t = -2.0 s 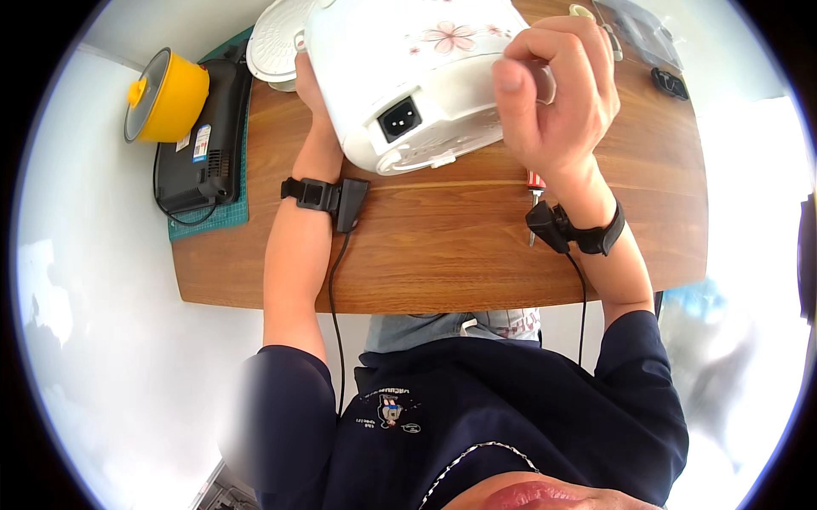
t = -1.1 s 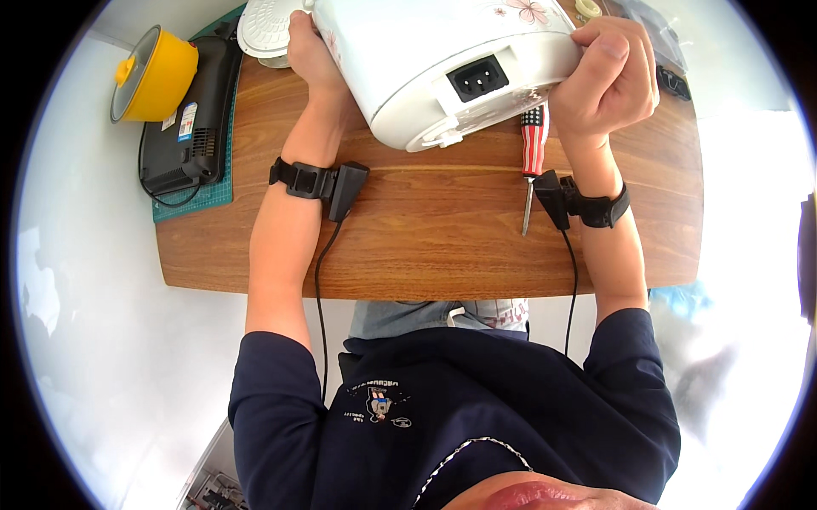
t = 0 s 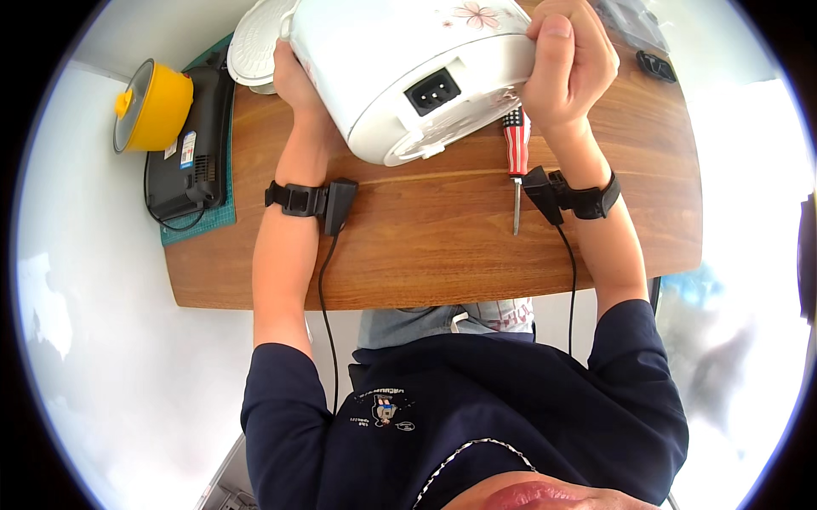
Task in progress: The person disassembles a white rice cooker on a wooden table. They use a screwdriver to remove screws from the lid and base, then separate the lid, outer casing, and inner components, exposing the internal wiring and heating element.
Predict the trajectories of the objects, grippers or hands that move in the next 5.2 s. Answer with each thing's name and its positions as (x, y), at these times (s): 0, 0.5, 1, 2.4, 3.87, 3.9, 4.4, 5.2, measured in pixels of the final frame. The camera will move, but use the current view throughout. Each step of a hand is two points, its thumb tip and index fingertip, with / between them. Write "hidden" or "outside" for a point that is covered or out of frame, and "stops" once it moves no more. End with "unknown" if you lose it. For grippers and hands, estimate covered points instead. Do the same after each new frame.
white floral rice cooker body: (398, 41) (406, 38) (378, 39) (363, 59) (340, 64) (334, 65) (364, 54) (358, 52)
round white plastic base cover: (444, 108) (443, 108) (407, 118) (398, 127) (355, 149) (348, 151) (404, 126) (397, 127)
left hand: (293, 42)/(329, 15) outside outside outside outside outside outside outside
right hand: (560, 12)/(547, 31) (532, 14)/(528, 33) (469, 11)/(482, 25) (398, 16)/(440, 40) (340, 68)/(362, 73) (340, 69)/(361, 71) (444, 36)/(459, 43) (453, 20)/(459, 43)

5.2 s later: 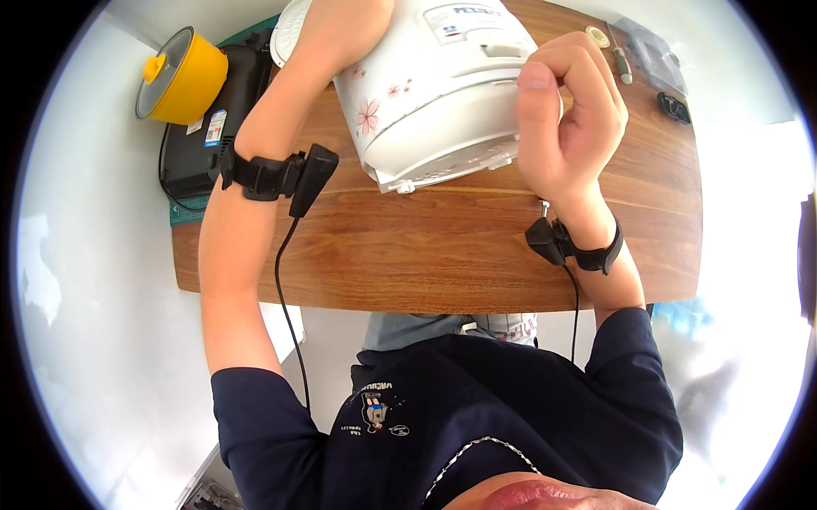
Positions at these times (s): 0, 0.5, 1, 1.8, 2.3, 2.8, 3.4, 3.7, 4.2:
white floral rice cooker body: (428, 61) (450, 37) (429, 45) (397, 74) (396, 78) (406, 69) (430, 61) stops
round white plastic base cover: (453, 140) (480, 120) (460, 123) (382, 161) (392, 157) (393, 159) (455, 144) (448, 144) (456, 143)
left hand: outside outside/(380, 3) (318, 15)/(355, 19) outside outside outside outside/(382, 6) outside/(376, 7) outside
right hand: (538, 58)/(535, 77) (596, 49)/(561, 55) (554, 47)/(543, 63) (416, 92)/(436, 101) (407, 73)/(433, 84) (417, 97)/(440, 106) (557, 89)/(553, 87) (544, 89)/(543, 91) (588, 81)/(584, 84)

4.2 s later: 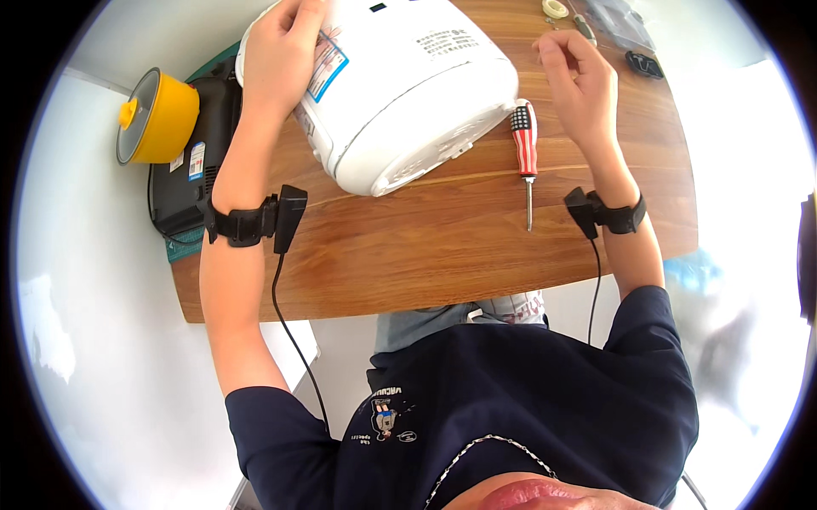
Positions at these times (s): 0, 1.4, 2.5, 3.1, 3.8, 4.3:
white floral rice cooker body: (383, 61) (387, 66) (398, 45) (394, 51) (394, 40) (372, 26)
round white plastic base cover: (428, 131) (457, 103) (439, 112) (435, 120) (432, 105) (456, 75)
grey-handled flathead screwdriver: (580, 20) (635, 22) (638, 27) (624, 38) outside (608, 35)
left hand: outside/(323, 9) (340, 18)/outside (325, 22)/outside (313, 29)/outside (327, 10)/outside (462, 95)/(468, 18)
right hand: (546, 46)/(544, 50) (646, 39)/(649, 32) unknown

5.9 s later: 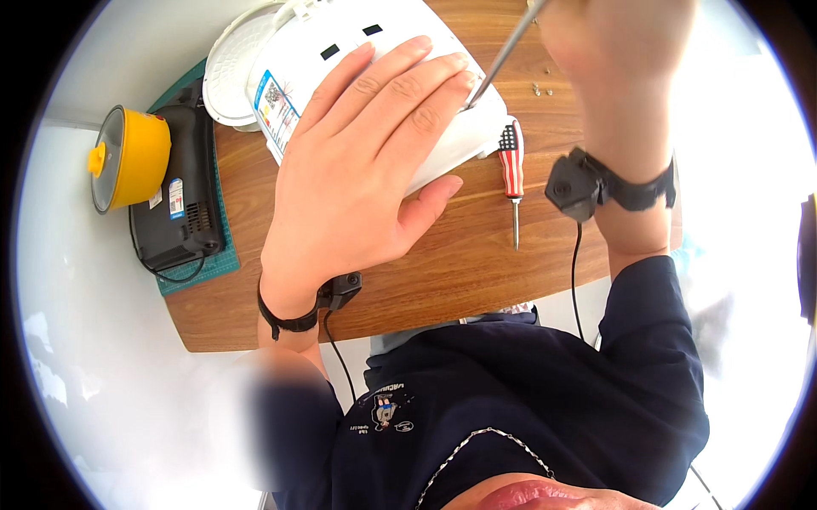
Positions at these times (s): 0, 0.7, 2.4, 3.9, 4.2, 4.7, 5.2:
round white plastic base cover: (447, 147) (441, 144) (428, 143) (437, 140) (432, 138) (437, 134) (438, 137)
grey-handled flathead screwdriver: (526, 20) (606, 112) (575, 8) (508, 87) (518, 209) (519, 141) (445, 21)
left hand: (424, 173)/(465, 91) (412, 169)/(457, 86) (420, 168)/(425, 96) (435, 159)/(440, 65) (432, 150)/(452, 54) (438, 148)/(441, 59) (437, 162)/(446, 58)

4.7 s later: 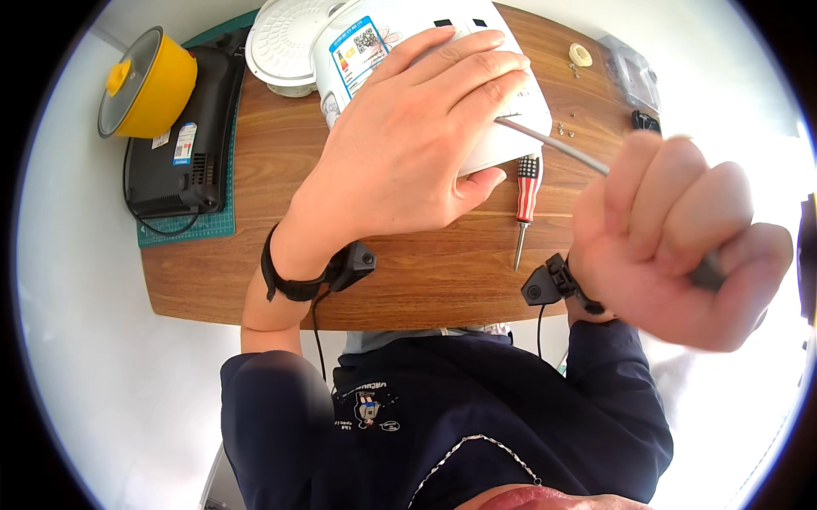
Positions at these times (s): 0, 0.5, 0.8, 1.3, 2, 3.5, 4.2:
white floral rice cooker body: (428, 70) (429, 69) (429, 67) (437, 76) (432, 75) (441, 65) (445, 72)
round white plastic base cover: (495, 145) (496, 148) (493, 151) (497, 165) (485, 165) (492, 177) (489, 171)
grey-handled flathead screwdriver: (603, 170) (580, 63) (562, 28) (610, 74) (647, 155) (633, 187) (600, 150)
left hand: (488, 158)/(521, 82) (484, 171)/(525, 83) (475, 177)/(528, 82) (473, 192)/(526, 95) (438, 189)/(519, 132) (445, 190)/(525, 134) (442, 193)/(494, 141)

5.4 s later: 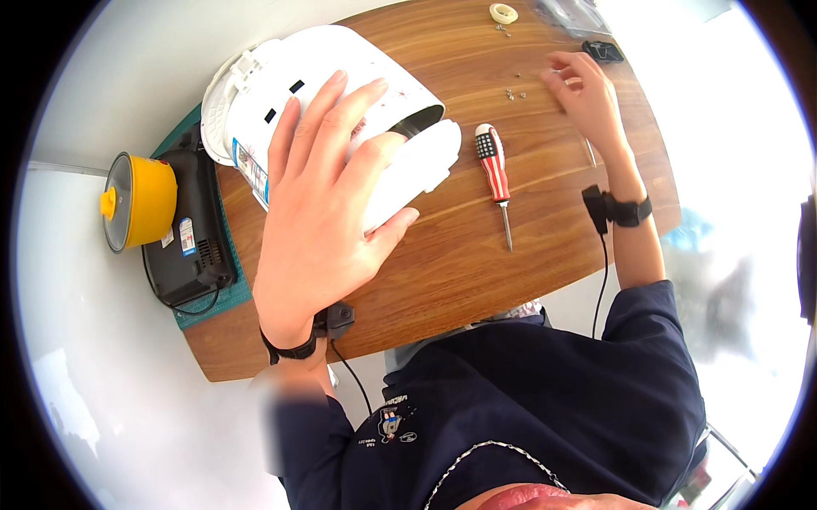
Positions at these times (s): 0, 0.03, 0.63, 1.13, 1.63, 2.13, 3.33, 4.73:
white floral rice cooker body: (328, 112) (327, 109) (316, 124) (322, 151) (319, 143) (289, 136) (287, 132) (393, 180)
round white plastic base cover: (411, 175) (411, 173) (403, 229) (419, 264) (458, 280) (541, 115) (411, 26) (415, 37)
left hand: (384, 210)/(393, 151) (384, 212)/(393, 151) (378, 191)/(374, 123) (333, 175)/(348, 91) (300, 173)/(330, 107) (276, 195)/(313, 111) (290, 187)/(311, 111) (303, 141)/(337, 95)
right hand: (541, 82)/(548, 62) (530, 91)/(534, 65) (457, 245)/(443, 201) (499, 288)/(500, 281) (567, 294)/(572, 297) (654, 179)/(655, 128) (431, 59)/(427, 43) (485, 113)/(455, 83)

